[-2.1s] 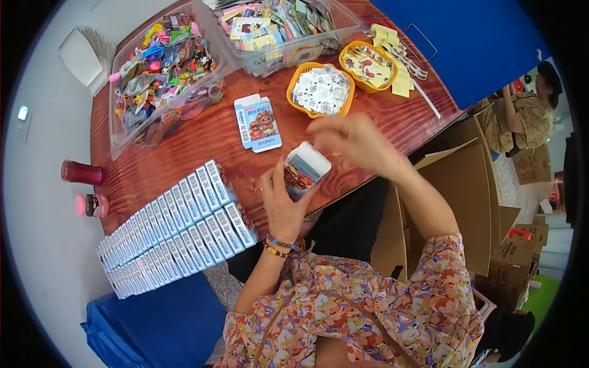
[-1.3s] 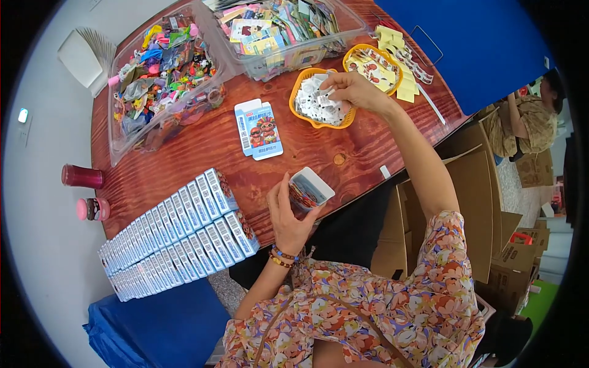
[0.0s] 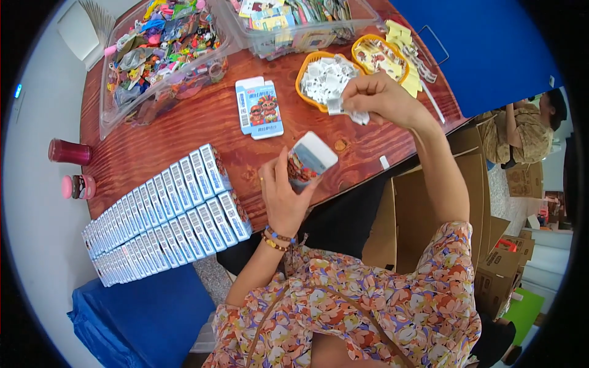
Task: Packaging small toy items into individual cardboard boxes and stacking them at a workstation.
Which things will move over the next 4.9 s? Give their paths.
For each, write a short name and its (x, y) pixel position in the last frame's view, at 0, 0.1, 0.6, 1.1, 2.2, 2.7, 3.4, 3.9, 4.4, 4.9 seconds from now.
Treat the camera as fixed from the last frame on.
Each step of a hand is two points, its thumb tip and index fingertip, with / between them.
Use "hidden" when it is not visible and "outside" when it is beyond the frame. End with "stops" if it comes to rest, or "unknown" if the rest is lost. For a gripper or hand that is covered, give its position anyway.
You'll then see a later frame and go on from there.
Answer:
light blue cartoon-printed box: (308, 162) (309, 159) (304, 168) (304, 166) (294, 166) (298, 158) (306, 155) (315, 167) (320, 177) (317, 183)
small white sachet: (335, 106) (331, 137) hidden hidden hidden hidden hidden hidden hidden hidden
small white sachet: (360, 117) (359, 143) (323, 166) (302, 146) hidden hidden hidden hidden hidden hidden
left hand: (316, 179)/(285, 148) (314, 177)/(286, 145) (314, 179)/(285, 146) (314, 178)/(284, 144) (308, 180)/(276, 150) (309, 176)/(278, 146) (318, 175)/(282, 152) (302, 180)/(292, 165) (303, 186)/(308, 176) (305, 186)/(301, 176)
right hand: (348, 104)/(346, 109) (343, 129)/(340, 132) (320, 154)/(311, 152) (317, 147)/(306, 140) (378, 67)/(385, 60) (375, 69)/(370, 69) (326, 169)/(332, 155) (330, 173)/(334, 155) (335, 184)/(332, 173) (339, 181)/(330, 174)

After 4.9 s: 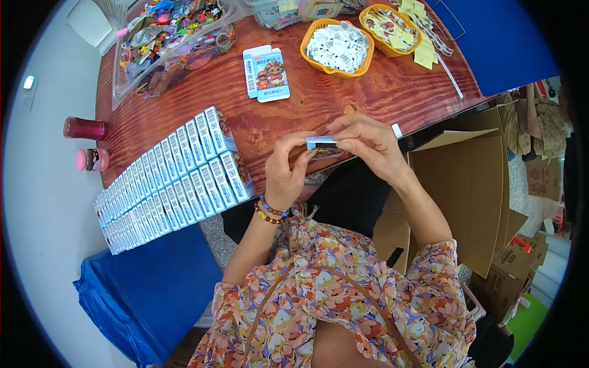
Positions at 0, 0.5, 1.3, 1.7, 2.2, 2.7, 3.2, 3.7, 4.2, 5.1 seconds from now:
light blue cartoon-printed box: (322, 147) (321, 145) (320, 146) (322, 145) (329, 143) (332, 160) (330, 170) (331, 175) (260, 171) (247, 172)
left hand: (310, 151)/(306, 139) (313, 154)/(306, 126) (314, 156)/(314, 127) (311, 149)/(320, 127) (314, 144)/(320, 125) (311, 149)/(317, 138) (311, 150)/(316, 140) (313, 170)/(313, 156) (258, 155)/(247, 145) (256, 180)/(249, 155)
right hand: (344, 145)/(335, 137) (344, 146)/(330, 133) (341, 147)/(333, 137) (345, 147)/(330, 132) (345, 143)/(336, 133) (338, 152)/(332, 141) (335, 154)/(332, 143) (336, 150)/(329, 142) (296, 158)/(286, 146) (287, 114)/(280, 94)

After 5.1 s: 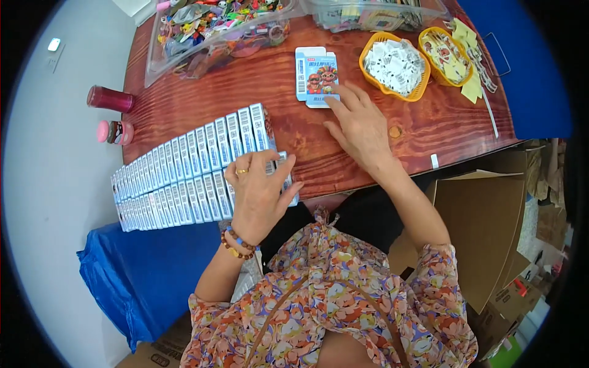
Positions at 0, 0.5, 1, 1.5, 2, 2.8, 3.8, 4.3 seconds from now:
light blue cartoon-printed box: (319, 78) (325, 87) (374, 172) (366, 177) (363, 169) (369, 181) (371, 202) (368, 205)
left hand: (293, 185)/(293, 160) (314, 156)/(289, 118) (349, 161)/(353, 144) (355, 179)/(351, 142) (355, 188)/(345, 147) (359, 185)/(349, 154) (361, 200)/(353, 164) (360, 197)/(357, 160)
right hand: (334, 123)/(330, 101) (363, 112)/(353, 95) (400, 163)/(402, 136) (387, 165)/(381, 164) (382, 157)/(376, 152) (384, 175)/(383, 155) (382, 178)/(371, 169) (383, 186)/(374, 165)

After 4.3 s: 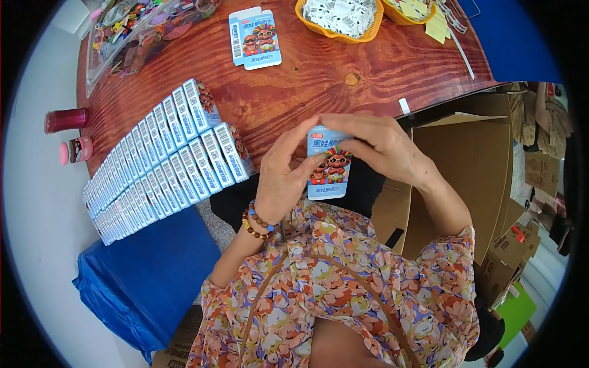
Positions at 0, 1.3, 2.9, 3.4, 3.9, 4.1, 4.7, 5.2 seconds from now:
light blue cartoon-printed box: (329, 164) (302, 121) (303, 113) (300, 112) (300, 108) (300, 100) (323, 114) (326, 114)
yellow and blue card packet: hidden hidden (285, 1) (319, 100) (308, 106) hidden hidden hidden
left hand: (322, 156)/(311, 116) (317, 136)/(279, 96) (316, 127)/(275, 95) (315, 125)/(275, 87) (310, 124)/(271, 86) (311, 122)/(268, 84) (324, 137)/(291, 95) (330, 140)/(295, 95)
right hand: (345, 141)/(329, 119) outside outside (330, 79)/(320, 70) (308, 93)/(294, 83) (315, 84)/(297, 71) outside outside

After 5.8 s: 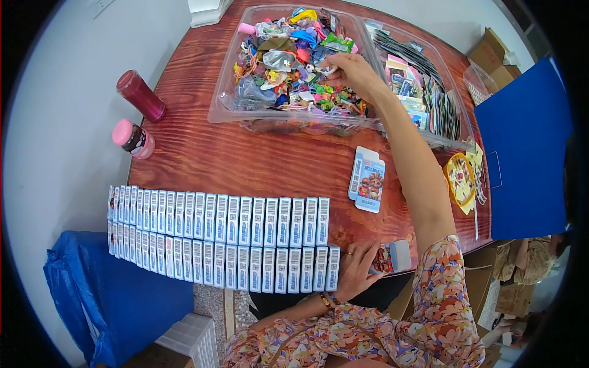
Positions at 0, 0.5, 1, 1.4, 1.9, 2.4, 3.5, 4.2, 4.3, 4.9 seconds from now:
light blue cartoon-printed box: (390, 258) (391, 259) (378, 247) (379, 251) (377, 250) (376, 252) (369, 247) stops
thin green plastic toy: hidden hidden (396, 173) (406, 260) hidden hidden hidden hidden hidden hidden
small white toy in clear wrapper: (326, 67) (360, 116) (397, 186) (419, 245) (403, 258) (394, 251) hidden hidden hidden hidden
left hand: (381, 273)/(378, 240) (382, 274)/(379, 240) (376, 263)/(367, 233) (376, 263)/(369, 234) (374, 263)/(371, 233) (371, 264)/(369, 234) (371, 261)/(361, 231) stops
right hand: (326, 60)/(321, 68) (317, 69)/(326, 74) (431, 157)/(422, 152) (420, 264)/(420, 254) (411, 257)/(410, 245) (400, 251)/(400, 244) (422, 185)/(426, 182) (431, 178)/(429, 174) (430, 178)/(429, 178) (433, 174)/(433, 177)

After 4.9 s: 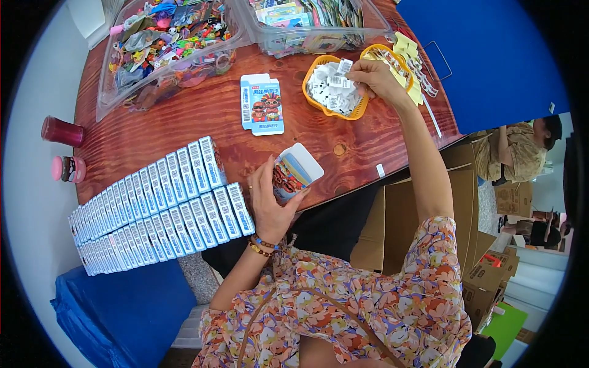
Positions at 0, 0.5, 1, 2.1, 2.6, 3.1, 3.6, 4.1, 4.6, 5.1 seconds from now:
small pale yellow sticker: hidden hidden hidden hidden hidden hidden hidden hidden (387, 66) (302, 160)
right hand: (348, 73)/(350, 77) (349, 75)/(348, 77) (343, 86)/(346, 82) (337, 69)/(339, 62) (347, 64)/(349, 63) (354, 75)/(346, 57) (310, 160)/(287, 144) (374, 70)/(378, 63) (389, 65)/(393, 66) (308, 161)/(307, 150)

